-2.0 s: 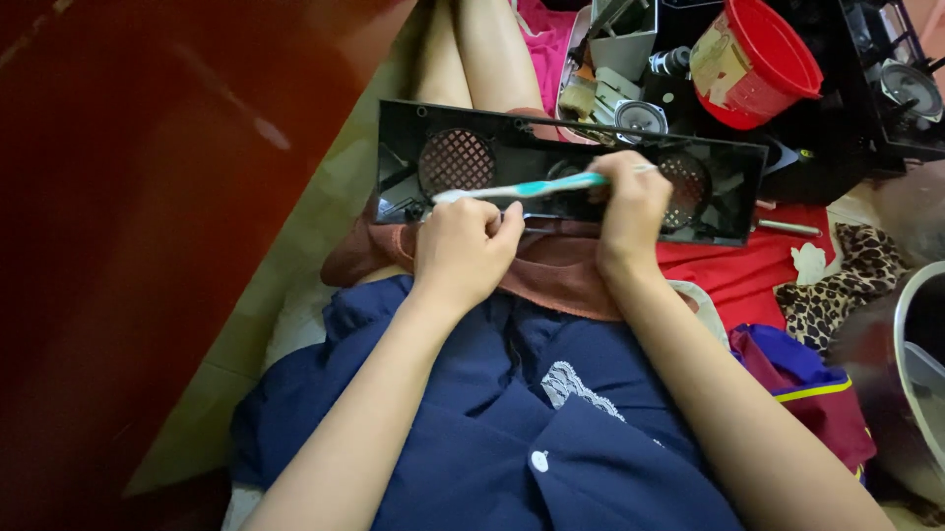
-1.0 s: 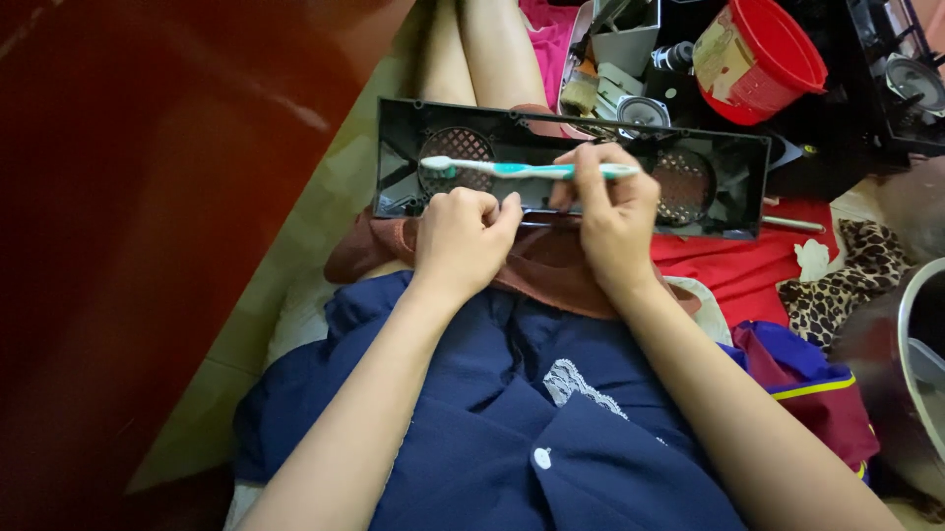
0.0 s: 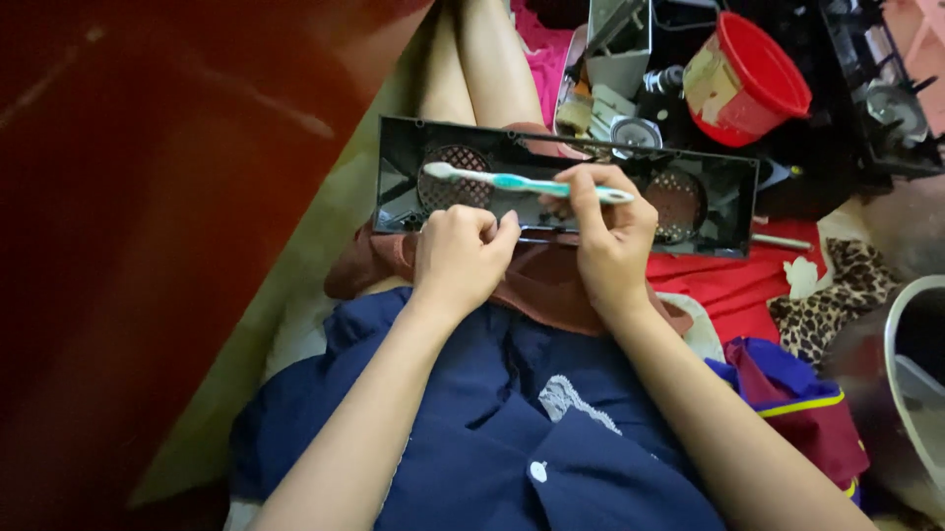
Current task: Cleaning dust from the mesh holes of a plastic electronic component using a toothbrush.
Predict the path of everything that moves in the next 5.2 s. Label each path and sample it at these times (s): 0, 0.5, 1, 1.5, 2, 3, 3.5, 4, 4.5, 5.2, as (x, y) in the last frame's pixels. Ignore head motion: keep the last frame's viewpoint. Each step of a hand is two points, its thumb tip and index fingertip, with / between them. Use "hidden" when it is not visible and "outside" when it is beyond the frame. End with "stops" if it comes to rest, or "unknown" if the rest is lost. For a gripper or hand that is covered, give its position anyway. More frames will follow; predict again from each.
white and teal toothbrush: (527, 184) (514, 145) (493, 157) (508, 160) (512, 178) (525, 186) (522, 212) (524, 196) stops
black plastic speaker panel with two mesh grilles: (564, 184) (592, 185) (595, 182) (578, 193) (568, 195) (565, 198) (563, 196) stops
left hand: (515, 220)/(489, 264) (517, 201)/(491, 255) (503, 206)/(487, 250) (507, 210)/(488, 249) (503, 217)/(486, 260) (503, 225)/(482, 268) stops
right hand: (578, 172)/(560, 183) (566, 139)/(543, 142) (545, 133)/(527, 139) (544, 165)/(526, 166) (546, 191)/(546, 180) (549, 186)/(535, 184) (562, 177)/(529, 206) (561, 171)/(529, 186) (545, 175)/(526, 190) (552, 178)/(534, 187)

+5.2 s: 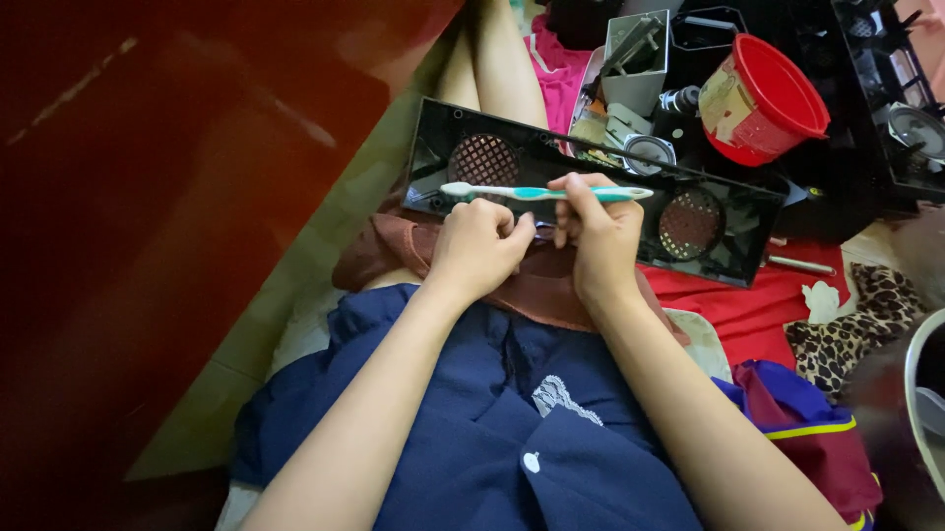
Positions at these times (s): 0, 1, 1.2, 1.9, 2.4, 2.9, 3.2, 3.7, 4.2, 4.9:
white and teal toothbrush: (546, 193) (564, 205) (558, 204) (575, 203) (568, 207) (561, 207) (580, 206) (597, 197) (591, 203) (564, 216)
right hand: (574, 178)/(556, 186) (588, 185)/(576, 200) (581, 183)/(571, 191) (595, 185)/(593, 184) (591, 188)/(585, 193) (586, 189)/(579, 196) (611, 185)/(603, 193) (627, 176)/(613, 183) (614, 185)/(664, 172) (630, 193)/(589, 181)

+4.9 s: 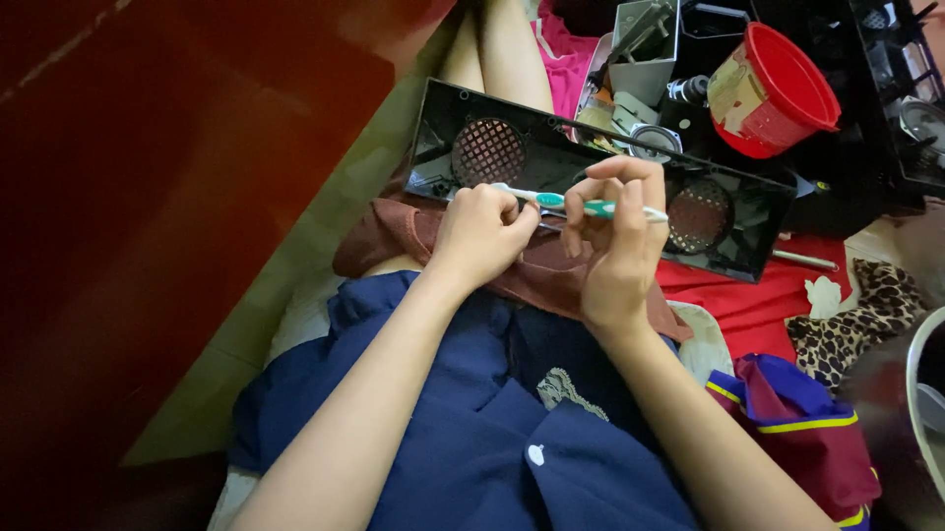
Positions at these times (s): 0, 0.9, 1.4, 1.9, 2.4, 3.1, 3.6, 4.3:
white and teal toothbrush: (573, 204) (588, 203) (529, 222) (552, 212) (564, 209) (595, 199) (580, 177) (589, 179)
black plastic speaker panel with two mesh grilles: (595, 180) (594, 182) (594, 181) (595, 178) (593, 179) (606, 180) (653, 186) (617, 193)
left hand: (534, 210)/(513, 248) (537, 211)/(512, 251) (532, 215)/(513, 240) (530, 209)/(509, 248) (533, 211)/(512, 250) (535, 208)/(505, 241) (517, 189)/(506, 212) (516, 187)/(509, 212)
right hand: (641, 179)/(599, 168) (680, 175)/(643, 171) (515, 236)/(502, 242) (560, 212)/(540, 234) (580, 201)/(558, 229) (647, 172)/(630, 180) (606, 177)/(663, 153) (654, 140)/(674, 121)

